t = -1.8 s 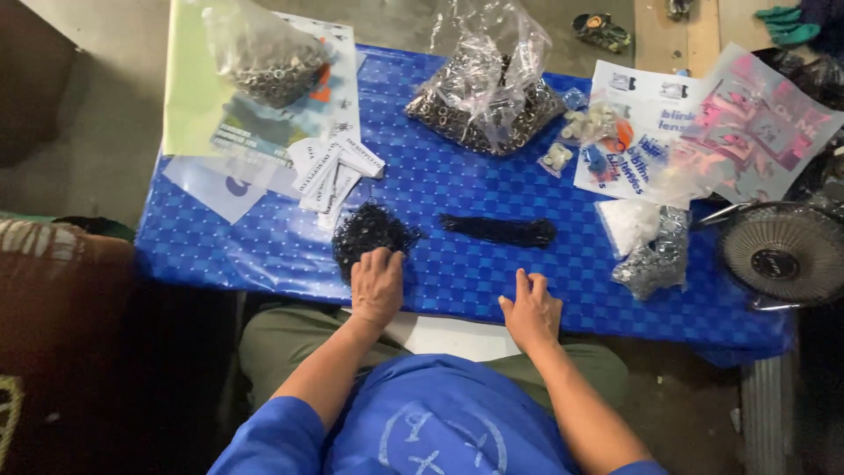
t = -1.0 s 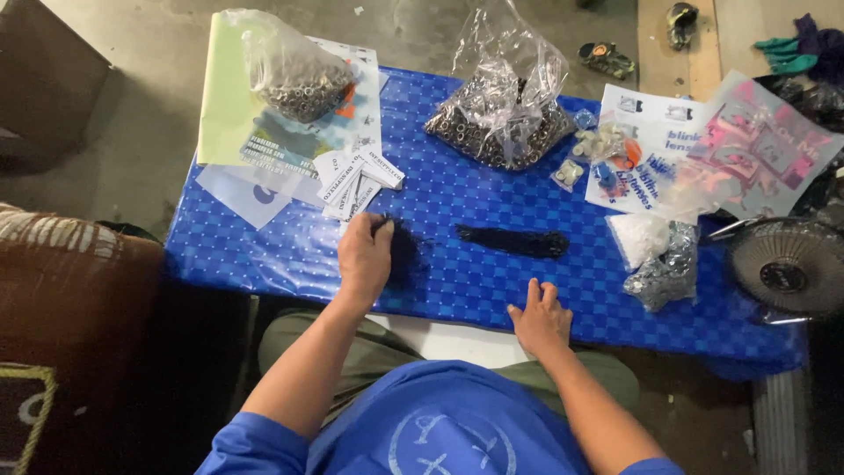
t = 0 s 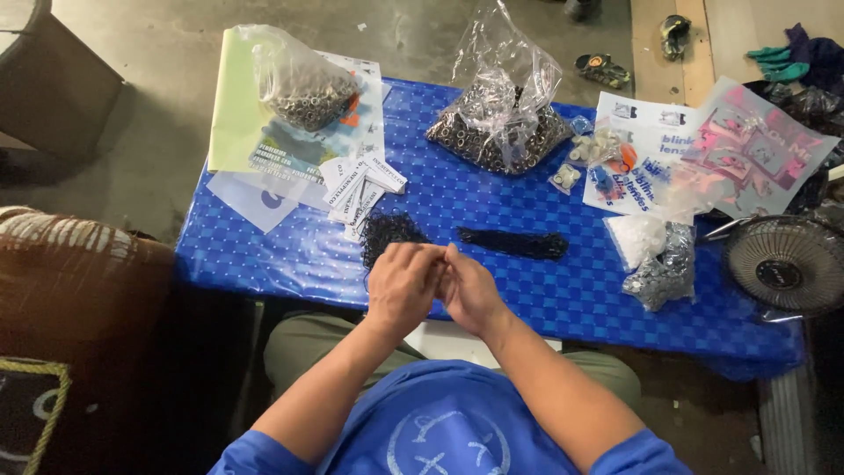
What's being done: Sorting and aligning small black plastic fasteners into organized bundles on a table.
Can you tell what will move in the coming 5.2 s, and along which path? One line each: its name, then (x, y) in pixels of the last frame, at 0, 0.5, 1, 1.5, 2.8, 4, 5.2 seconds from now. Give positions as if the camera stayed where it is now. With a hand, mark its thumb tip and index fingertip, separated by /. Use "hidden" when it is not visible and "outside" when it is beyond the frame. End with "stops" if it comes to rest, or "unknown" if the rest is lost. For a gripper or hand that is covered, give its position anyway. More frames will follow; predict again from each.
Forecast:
thin black string fastener: hidden (478, 266) (496, 282) (509, 288) hidden hidden hidden
left hand: (444, 262)/(441, 257) (440, 262)/(433, 265) (452, 284)/(450, 272) (465, 312)/(461, 285) (442, 293)/(452, 270) (410, 243)/(402, 241) (430, 259)/(427, 261)
right hand: (446, 243)/(426, 253) (522, 277)/(517, 275) (541, 295)/(538, 286) (540, 315)/(545, 296) (538, 300)/(554, 274) (439, 274)/(437, 251) (466, 249)/(458, 249)

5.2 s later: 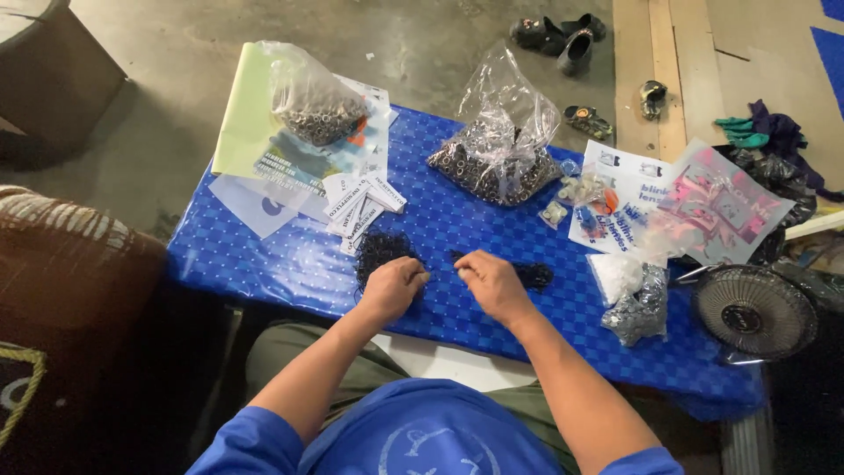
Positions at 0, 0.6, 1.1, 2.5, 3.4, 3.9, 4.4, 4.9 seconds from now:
tangled clump of black fasteners: (385, 259) (385, 259) (385, 259) (385, 259) (389, 265) (395, 272) (384, 271) (372, 273)
thin black string fastener: (443, 270) (488, 305) (487, 308) (497, 285) hidden hidden hidden hidden
left hand: (425, 276)/(422, 278) (440, 299)/(436, 299) (436, 299)/(434, 291) (472, 304)/(457, 273) (389, 287)/(394, 278) (388, 261)/(388, 249) (376, 253)/(373, 244) (413, 273)/(416, 272)
right hand: (463, 268)/(456, 268) (536, 315)/(535, 311) (538, 324)/(535, 316) (528, 316)/(542, 301) (503, 334)/(515, 315) (428, 296)/(426, 286) (411, 259)/(413, 261) (427, 258)/(423, 258)

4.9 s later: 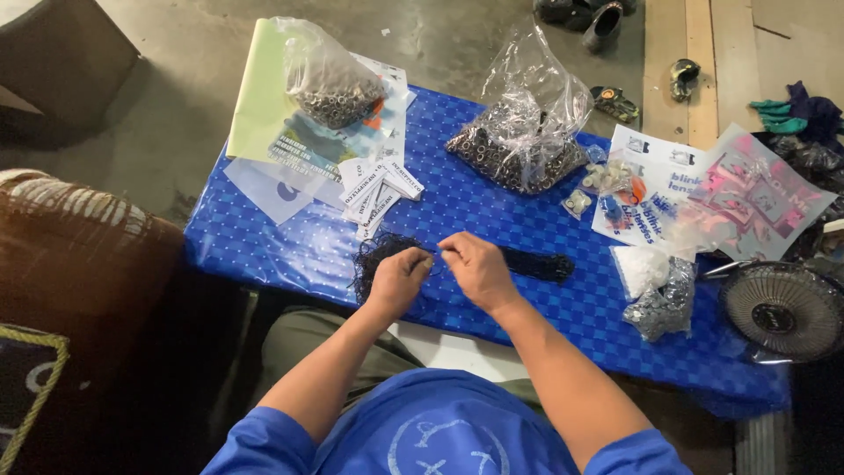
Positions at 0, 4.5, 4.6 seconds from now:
thin black string fastener: (435, 252) (497, 296) (497, 296)
left hand: (428, 263)/(431, 262) (453, 300)/(450, 282) (452, 300)/(450, 281)
right hand: (444, 249)/(440, 250) (727, 153)/(730, 139) (703, 154)/(706, 141)

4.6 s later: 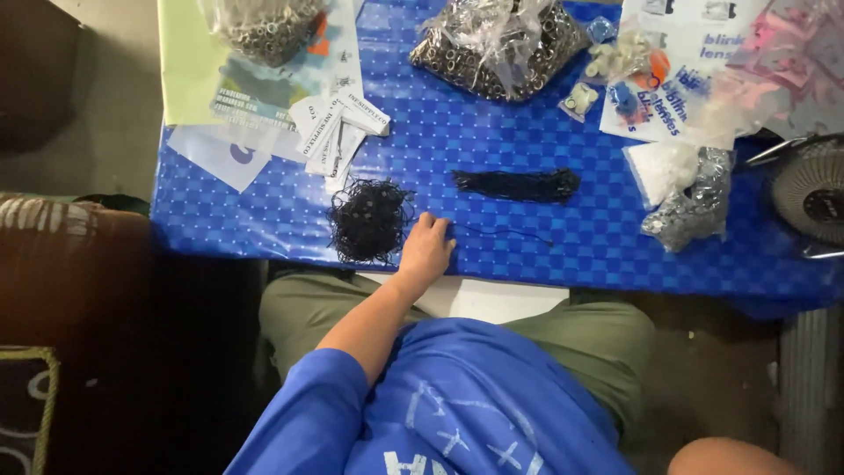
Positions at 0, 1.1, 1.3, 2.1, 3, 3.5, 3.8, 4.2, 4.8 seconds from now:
tangled clump of black fasteners: (368, 219) (368, 219) (368, 219) (368, 219) (368, 219) (368, 219) (372, 214) (350, 224) (353, 210)
left hand: (451, 244)/(446, 224) (443, 237)/(438, 218) (442, 247)/(438, 228) (454, 258)/(446, 224) (471, 249)/(455, 206) (398, 246)/(374, 204) (375, 234)/(367, 209) (368, 222)/(362, 198) (369, 201)/(360, 172)

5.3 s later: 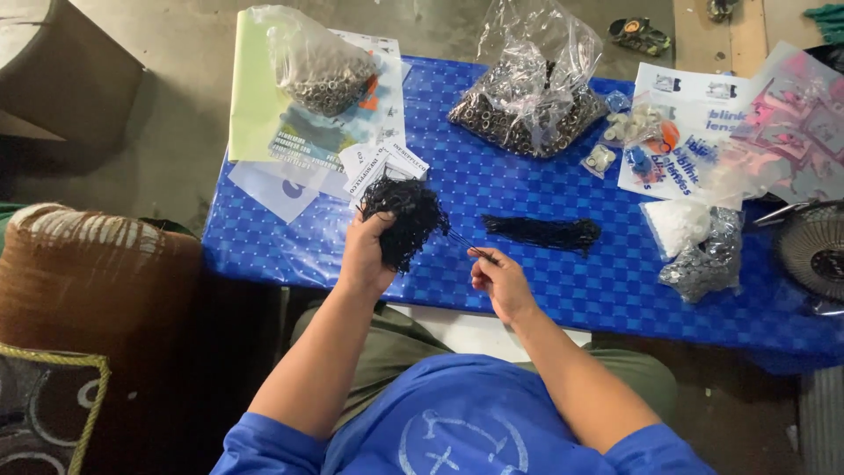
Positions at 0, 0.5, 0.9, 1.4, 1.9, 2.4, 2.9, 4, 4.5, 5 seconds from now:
tangled clump of black fasteners: (402, 218) (406, 243) (411, 251) stops
thin black string fastener: (468, 244) (479, 265) (470, 274) (472, 268) (472, 263) (525, 286) (511, 274) (533, 250) hidden hidden
left hand: (396, 218)/(389, 202) (410, 239)/(405, 231) (415, 253)/(393, 234) (466, 294)/(472, 268) (422, 242)/(421, 239) (481, 279)/(479, 279) (464, 269)/(458, 272) (503, 286)/(485, 250) (503, 283)/(484, 244) (504, 288)/(504, 254)
right hand: (480, 259)/(470, 252) (488, 271)/(480, 267) (493, 281)/(486, 279) (475, 281)/(474, 273) (501, 265)/(501, 258) (568, 297)/(566, 294) (558, 294)/(558, 292) (560, 291)/(579, 272) (565, 289)/(586, 264) (562, 291)/(578, 267)

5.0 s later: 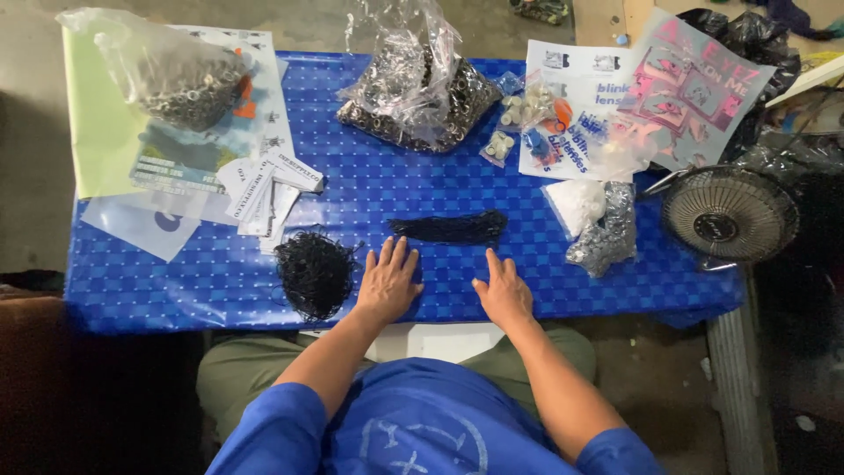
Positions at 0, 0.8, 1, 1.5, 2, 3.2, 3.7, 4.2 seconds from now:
tangled clump of black fasteners: (314, 273) (314, 273) (316, 265) (296, 277) (307, 272) (310, 262) stops
thin black string fastener: hidden hidden hidden (271, 236) (280, 239) (382, 281) (432, 275) (443, 261)
left hand: (419, 288)/(415, 252) (310, 268)/(297, 254) (316, 273)/(308, 265) (259, 235)/(270, 226) (268, 235)/(277, 234) (378, 280)/(388, 261) (380, 278)/(379, 279) (379, 279)/(374, 258)
right hand: (477, 280)/(491, 253) (476, 289)/(492, 263) (476, 289)/(492, 263) (475, 288)/(491, 263) (474, 288)/(491, 263) (387, 277)/(377, 282) (478, 280)/(479, 280) (503, 282)/(506, 263)

